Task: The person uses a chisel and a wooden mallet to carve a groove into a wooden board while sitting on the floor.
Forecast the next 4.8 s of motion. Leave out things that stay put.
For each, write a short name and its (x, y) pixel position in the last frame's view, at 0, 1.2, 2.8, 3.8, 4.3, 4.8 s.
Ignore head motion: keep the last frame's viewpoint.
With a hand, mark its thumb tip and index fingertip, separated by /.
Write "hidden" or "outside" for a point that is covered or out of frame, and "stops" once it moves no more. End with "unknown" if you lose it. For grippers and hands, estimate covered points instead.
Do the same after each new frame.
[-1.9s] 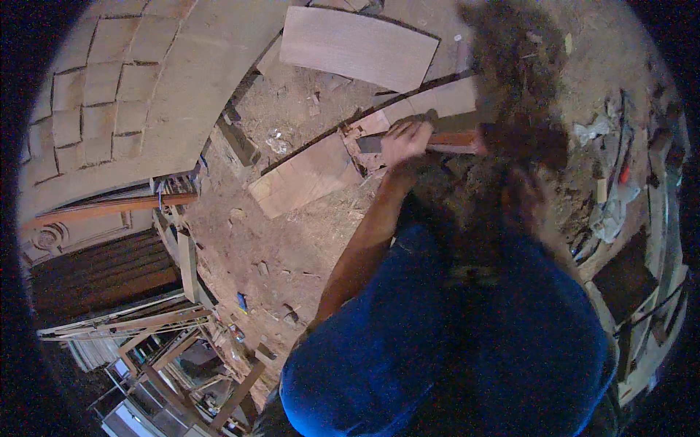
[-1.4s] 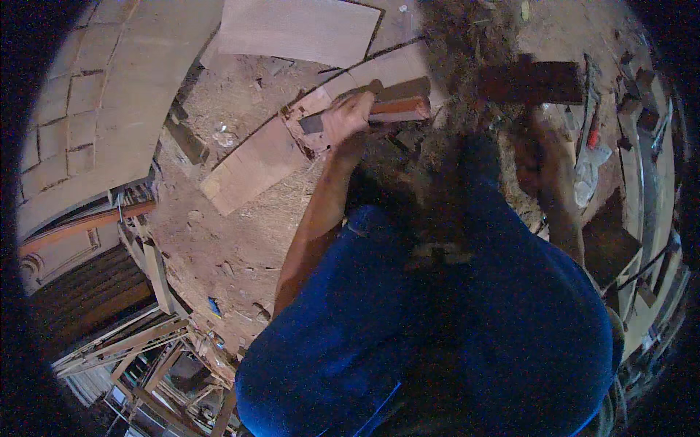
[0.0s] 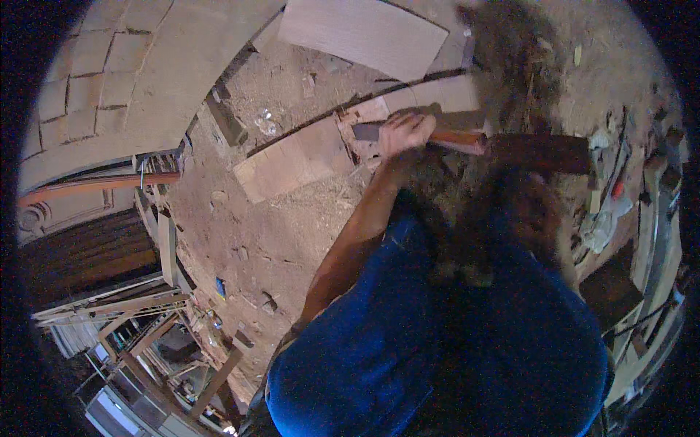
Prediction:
chisel with wooden handle: (420, 135) (445, 132) (432, 133) (421, 131) (458, 122) (433, 133)
wooden mallet: (537, 157) (566, 157) (644, 158) (589, 148) (598, 172) (575, 220)
left hand: (435, 135)/(425, 124) (455, 129)/(451, 120) (456, 141)/(446, 117) (446, 124)/(447, 111) (468, 111)/(467, 108) (425, 113)/(420, 93)
right hand: (555, 175)/(542, 181) (572, 177)/(560, 179) (636, 173)/(623, 175) (564, 161)/(553, 177) (583, 166)/(567, 175) (605, 239)/(586, 233)

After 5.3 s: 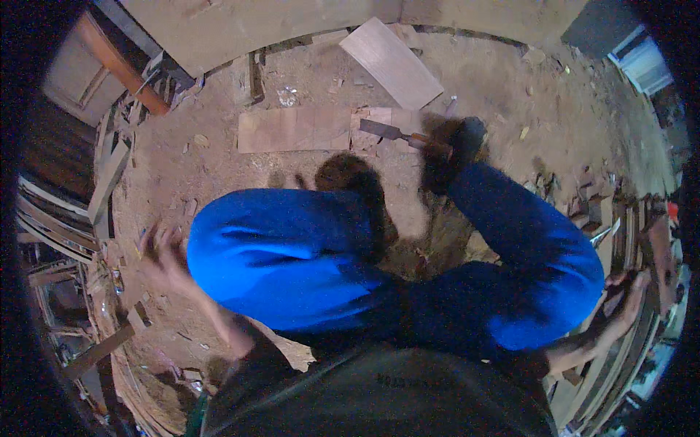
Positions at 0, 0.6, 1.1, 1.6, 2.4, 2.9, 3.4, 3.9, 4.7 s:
wooden mallet: (657, 265) (499, 191) (472, 167) (538, 177) (500, 173) (501, 180) (487, 180) (513, 196) (527, 195)
left hand: (171, 241)/(163, 231) (440, 153)/(443, 155) (434, 157)/(431, 151) (422, 143)/(436, 148) (416, 141)/(430, 145) stops
right hand: (644, 280)/(635, 270) (501, 210)/(496, 212) (489, 183)/(481, 189) (538, 187)/(528, 185) (499, 186)/(492, 191) (488, 188)/(482, 192) (480, 198)/(475, 202) (508, 199)/(501, 200) (517, 198)/(508, 203)

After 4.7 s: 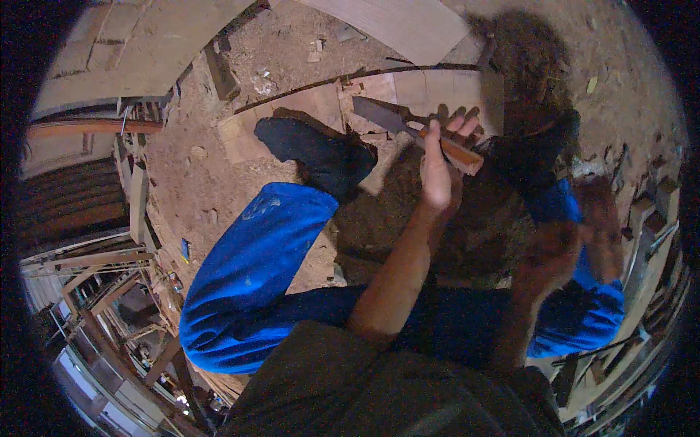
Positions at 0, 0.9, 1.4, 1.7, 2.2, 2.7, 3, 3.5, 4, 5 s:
wooden mallet: (597, 229) (602, 204) (512, 177) (519, 186) (547, 199) (575, 217) (516, 172) (540, 221) (546, 184) (515, 187)
left hand: (431, 122)/(462, 119) (429, 117)/(457, 109) (431, 115)/(458, 108) (434, 115)/(463, 106) (417, 110)/(433, 115) (432, 119)/(435, 136) (419, 114)/(420, 129) (422, 115)/(419, 133) (424, 111)/(421, 130) (426, 113)/(426, 129)
right hand: (583, 230)/(569, 233) (588, 227)/(577, 225) (576, 220)/(560, 213) (517, 205)/(501, 216) (533, 205)/(515, 208) (524, 218)/(513, 220) (503, 209)/(511, 194) (523, 240)/(527, 227) (531, 210)/(521, 208) (488, 218)/(491, 208)

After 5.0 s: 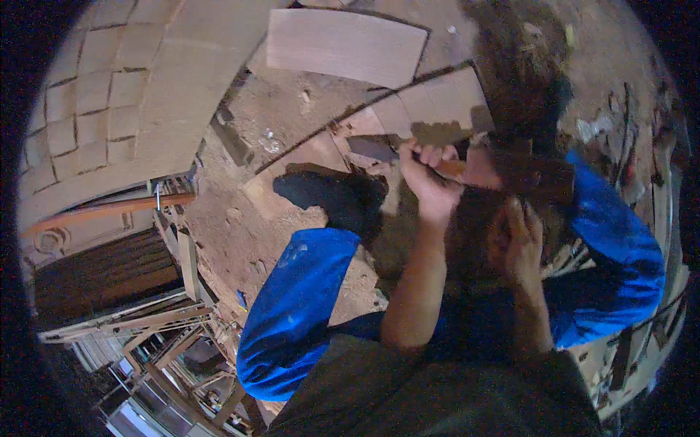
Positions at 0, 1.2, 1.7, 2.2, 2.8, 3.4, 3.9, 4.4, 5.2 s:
wooden mallet: (518, 178) (628, 182) (514, 184) (548, 163) (550, 183) (632, 210) (585, 173) (635, 158) (547, 183)
left hand: (411, 137)/(415, 151) (410, 137)/(414, 152) (411, 137)/(415, 152) (409, 132)/(417, 149) (396, 136)/(406, 146) (385, 145)/(412, 145) stops
right hand: (498, 217)/(501, 206) (595, 212)/(579, 205) (541, 228)/(521, 227) (563, 192)/(547, 203) (540, 197)/(520, 208) (621, 178)/(600, 187) (574, 203)/(555, 212) (636, 181)/(620, 197) (553, 212)/(542, 220)

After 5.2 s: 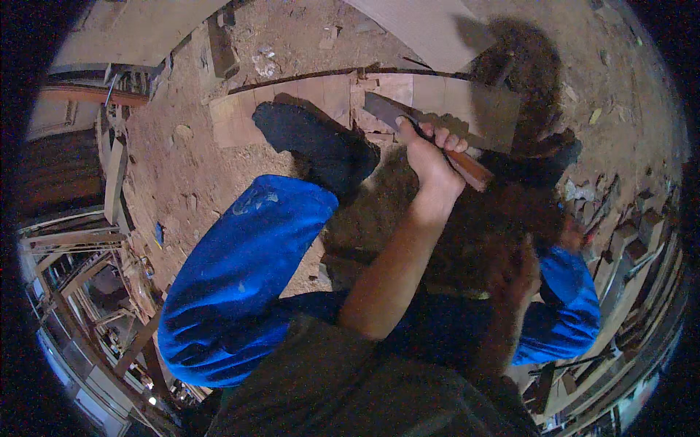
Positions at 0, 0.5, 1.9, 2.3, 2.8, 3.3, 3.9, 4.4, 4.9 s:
chisel with wooden handle: (428, 138) (417, 140) (416, 120) (424, 121) (431, 119) (438, 116) (430, 131) (429, 136) (424, 139)
wooden mallet: (536, 219) (555, 236) (543, 227) (591, 261) (510, 195) (551, 209) (587, 263) (541, 220) (558, 253)
left hand: (397, 120)/(428, 134) (389, 116)/(419, 130) (411, 110)/(438, 117) (420, 103)/(443, 117) (440, 105)/(462, 124) (432, 106)/(466, 115) (426, 112)/(443, 128) (419, 116)/(433, 133) (416, 116)/(424, 131)
right hand: (532, 245)/(520, 248) (532, 257)/(518, 264) (506, 228)/(486, 233) (568, 246)/(549, 250) (508, 211)/(495, 224) (539, 226)/(519, 236) (580, 269)/(561, 250) (539, 243)/(522, 250) (498, 278)/(492, 261)

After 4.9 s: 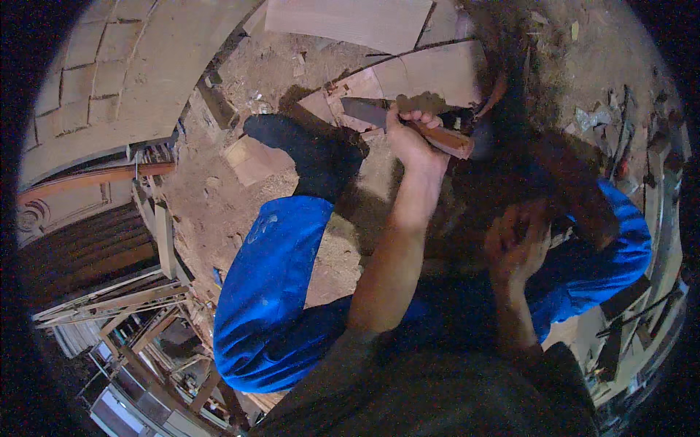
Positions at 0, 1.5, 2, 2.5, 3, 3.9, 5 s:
wooden mallet: (572, 192) (508, 175) (499, 192) (502, 175) (658, 185) (625, 207) (553, 153)
left hand: (391, 106)/(403, 118) (367, 117)/(391, 119) (366, 116)/(389, 119) (365, 114)/(387, 117) (360, 114)/(383, 116) (366, 114)/(389, 115) (369, 114)/(391, 117)
right hand: (512, 239)/(502, 222) (496, 203)/(488, 226) (496, 216)/(480, 233) (491, 205)/(486, 217) (636, 209)/(620, 217) (580, 209)/(565, 214) (559, 192)/(548, 209)

